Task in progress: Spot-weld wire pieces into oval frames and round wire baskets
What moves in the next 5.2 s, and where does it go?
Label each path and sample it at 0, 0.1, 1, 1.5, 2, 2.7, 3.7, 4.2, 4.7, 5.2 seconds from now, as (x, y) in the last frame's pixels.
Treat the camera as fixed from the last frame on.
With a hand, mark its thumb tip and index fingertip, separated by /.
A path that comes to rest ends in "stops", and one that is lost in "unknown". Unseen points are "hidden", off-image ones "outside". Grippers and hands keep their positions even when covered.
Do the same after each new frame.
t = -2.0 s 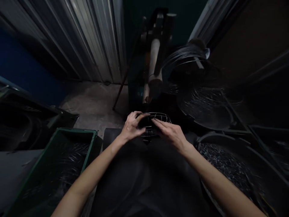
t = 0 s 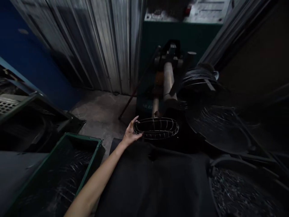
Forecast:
round wire basket: (156, 128) (157, 132) (169, 153) (168, 144) (161, 139) (161, 137) (164, 134) (164, 133) (165, 130) (161, 132)
left hand: (142, 132)/(137, 116) (142, 137)/(138, 120) (155, 151)/(159, 139) (153, 144)/(163, 132) (147, 139)/(155, 127) (146, 137)/(154, 125) (147, 135)/(155, 123) (149, 134)/(156, 122) (151, 130)/(155, 118) (148, 132)/(153, 120)
right hand: (226, 200)/(221, 191) (223, 211)/(222, 208) (206, 186)/(206, 186) (170, 146)/(166, 138) (166, 141)/(160, 135) (163, 139)/(159, 133) (164, 136)/(159, 131) (168, 134)/(160, 131) (169, 132)/(159, 128) (166, 133)/(157, 129)

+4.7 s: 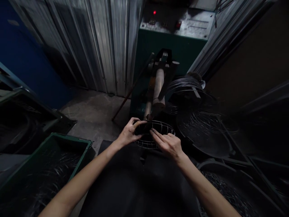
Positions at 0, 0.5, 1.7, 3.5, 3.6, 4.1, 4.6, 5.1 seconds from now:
round wire basket: (155, 134) (151, 136) (150, 133) (154, 143) (154, 143) (152, 144) (152, 137) (149, 130)
left hand: (142, 134)/(146, 122) (139, 135)/(144, 123) (139, 132)/(144, 121) (141, 145)/(143, 133) (142, 144)/(146, 133) (142, 143)/(148, 132) (142, 138)/(146, 127) (140, 131)/(144, 120)

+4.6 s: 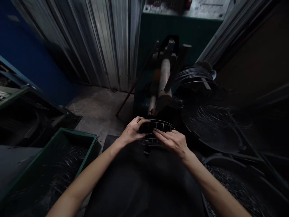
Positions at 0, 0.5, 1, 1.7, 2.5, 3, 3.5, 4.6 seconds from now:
round wire basket: (156, 132) (153, 124) (151, 123) (154, 123) (154, 123) (153, 124) (151, 124) (135, 131)
left hand: (146, 133)/(150, 121) (144, 126)/(149, 114) (139, 130)/(134, 115) (137, 150)/(139, 143) (124, 124)/(124, 121) (145, 108)/(145, 108) (149, 138)/(144, 132) (131, 120)/(132, 119)
right hand: (160, 134)/(153, 132) (159, 126)/(152, 124) (173, 141)/(172, 133) (163, 157)/(161, 156) (187, 133)/(184, 131) (168, 116)/(164, 117) (166, 117)/(165, 117) (175, 132)/(170, 129)

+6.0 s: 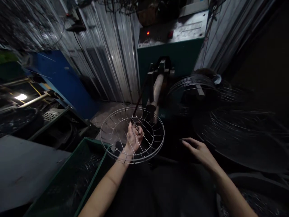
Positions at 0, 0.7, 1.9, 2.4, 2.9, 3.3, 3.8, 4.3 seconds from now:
round wire basket: (132, 134) (142, 139) (141, 134) (140, 136) (139, 134) (139, 134) (138, 132) (138, 132)
left hand: (131, 120)/(139, 123) (140, 121)/(148, 127) (136, 118)/(144, 123) (135, 120)/(143, 124) (137, 120)/(142, 124) (136, 119)/(140, 122) (136, 119)/(138, 123) (135, 119)/(137, 123)
right hand: (182, 140)/(179, 140) (164, 118)/(164, 118) (161, 124)/(162, 123) (162, 125)/(162, 124) (162, 126)/(163, 126) (158, 122)/(160, 122) stops

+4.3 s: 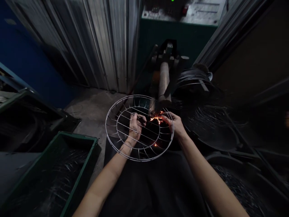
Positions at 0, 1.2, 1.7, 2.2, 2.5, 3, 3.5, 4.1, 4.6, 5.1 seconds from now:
round wire basket: (139, 128) (138, 124) (138, 121) (137, 120) (137, 118) (138, 120) (138, 120) (139, 122) (137, 121) (137, 119)
left hand: (137, 113)/(140, 117) (132, 110)/(138, 113) (131, 110)/(135, 112) (132, 111)/(132, 113) (131, 111)/(131, 112) (131, 113)/(132, 114) (136, 116)/(133, 112) (135, 112)/(142, 110) (133, 111)/(138, 107) (133, 110)/(136, 108)
right hand: (162, 116)/(162, 116) (164, 120)/(164, 118) (162, 116)/(162, 116) (163, 121)/(164, 119) (162, 116)/(162, 116) (163, 120)/(164, 119) (164, 121)/(165, 119) (163, 117)/(164, 118) (159, 110)/(160, 110) (163, 116)/(163, 115)

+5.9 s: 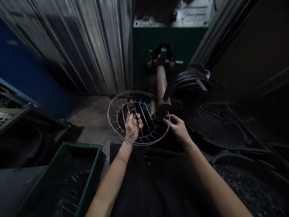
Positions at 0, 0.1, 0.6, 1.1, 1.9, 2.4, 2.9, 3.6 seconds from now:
left hand: (133, 113)/(134, 110) (133, 113)/(134, 110) (133, 112)/(133, 112) (133, 110)/(137, 111) (133, 112)/(134, 115) stops
right hand: (164, 119)/(163, 118) (164, 119)/(163, 118) (162, 120)/(163, 119) (164, 130)/(164, 128) (163, 120)/(164, 120) (165, 121)/(165, 119) (164, 122)/(164, 122) (164, 126)/(164, 125)

